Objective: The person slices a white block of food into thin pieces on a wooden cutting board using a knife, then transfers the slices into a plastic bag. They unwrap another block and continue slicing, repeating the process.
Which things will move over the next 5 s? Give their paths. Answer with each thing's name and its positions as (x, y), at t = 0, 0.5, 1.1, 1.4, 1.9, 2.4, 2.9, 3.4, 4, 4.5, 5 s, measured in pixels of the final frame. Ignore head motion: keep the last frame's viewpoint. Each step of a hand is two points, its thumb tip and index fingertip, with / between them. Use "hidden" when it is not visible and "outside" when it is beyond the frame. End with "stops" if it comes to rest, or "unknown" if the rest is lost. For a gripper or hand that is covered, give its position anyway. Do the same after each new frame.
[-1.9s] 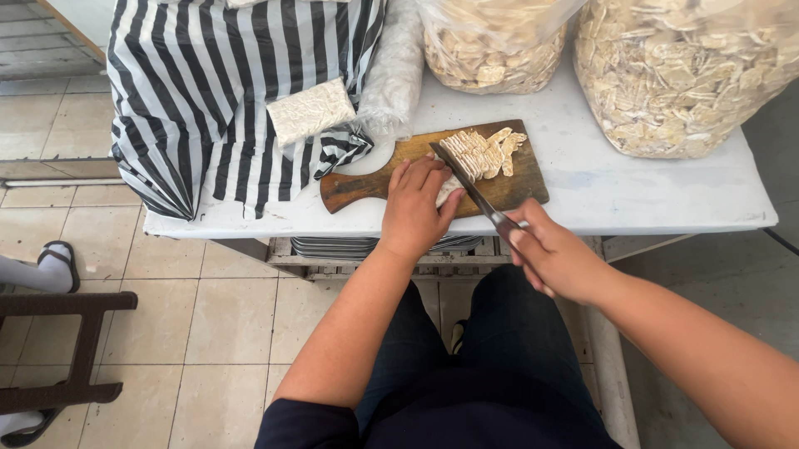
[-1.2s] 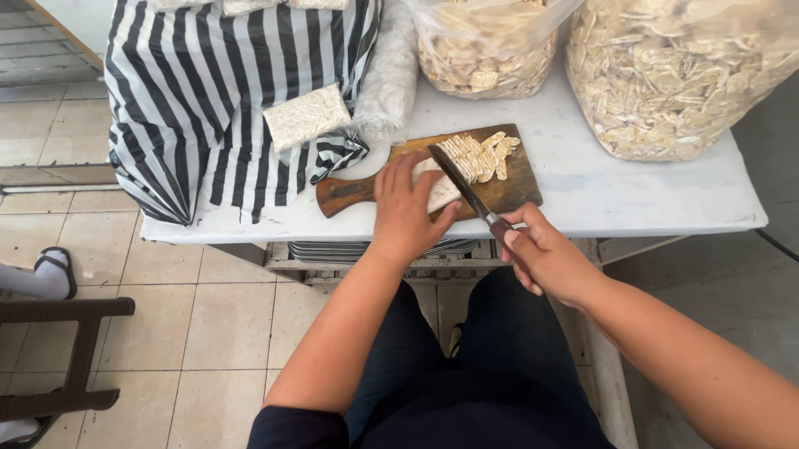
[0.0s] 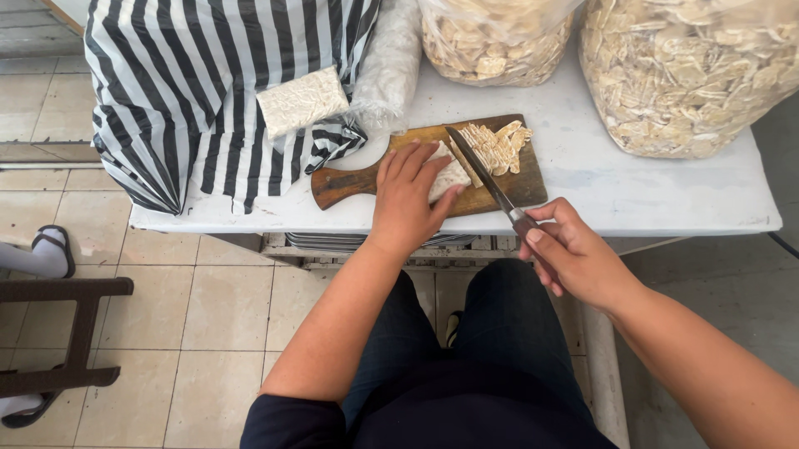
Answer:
kitchen knife with brown handle: (502, 201) (500, 207) (486, 197) (506, 218) (498, 203) (480, 192) (506, 220) (498, 211) (508, 225) (496, 208) (477, 196)
right hand: (530, 234)/(526, 221) (530, 240)/(525, 226) (509, 224)/(506, 218) (536, 251)/(530, 246) (527, 237)/(522, 228) (501, 219)/(499, 213) (538, 251)/(533, 245) (523, 240)/(519, 230) (537, 253)/(532, 250) (523, 236)/(517, 227) (498, 222)/(498, 219)

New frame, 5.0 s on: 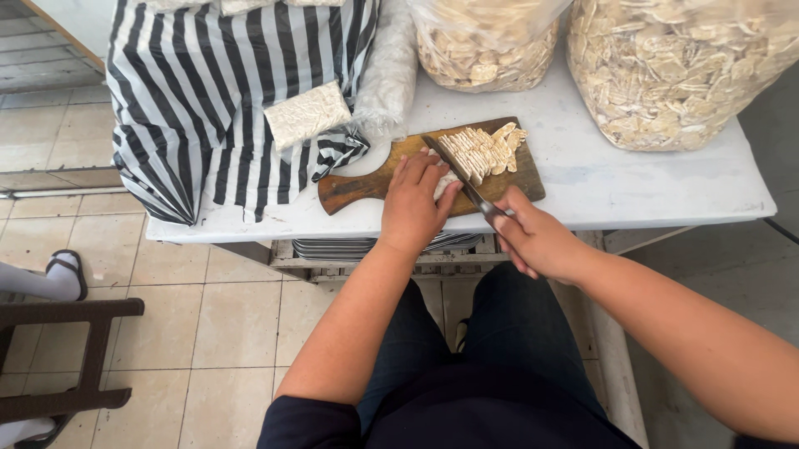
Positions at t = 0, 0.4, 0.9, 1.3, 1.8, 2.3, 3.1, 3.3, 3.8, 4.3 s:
kitchen knife with brown handle: (477, 200) (496, 220) (492, 212) (475, 197) (496, 209) (486, 208) (494, 210) (491, 209) (474, 200) (496, 224)
right hand: (498, 223)/(497, 221) (528, 248)/(523, 246) (520, 240)/(515, 234) (496, 223)/(495, 219) (520, 235)/(517, 231) (509, 234)/(505, 228) (521, 238)/(516, 232) (519, 238)/(515, 231) (495, 224)/(493, 218) (525, 251)/(522, 247)

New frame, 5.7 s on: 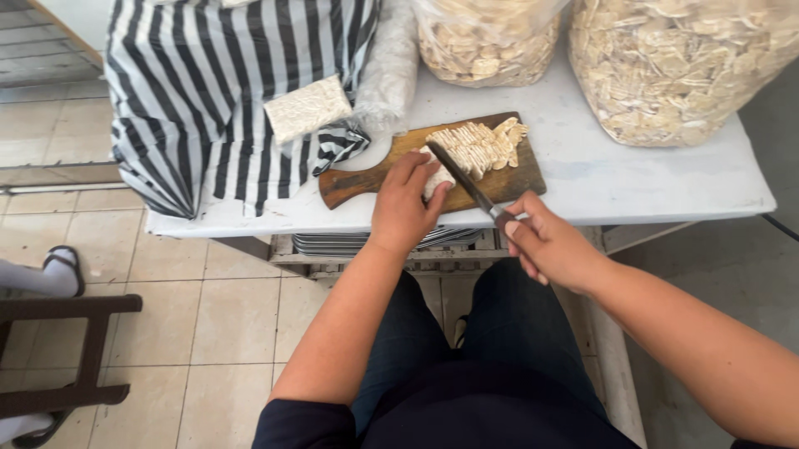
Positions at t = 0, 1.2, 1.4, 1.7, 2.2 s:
kitchen knife with brown handle: (484, 203) (494, 218) (486, 202) (489, 211) (479, 208)
right hand: (508, 229)/(506, 225) (522, 245)/(520, 242) (511, 226)/(508, 220) (515, 237)/(509, 230) (502, 233)/(503, 231)

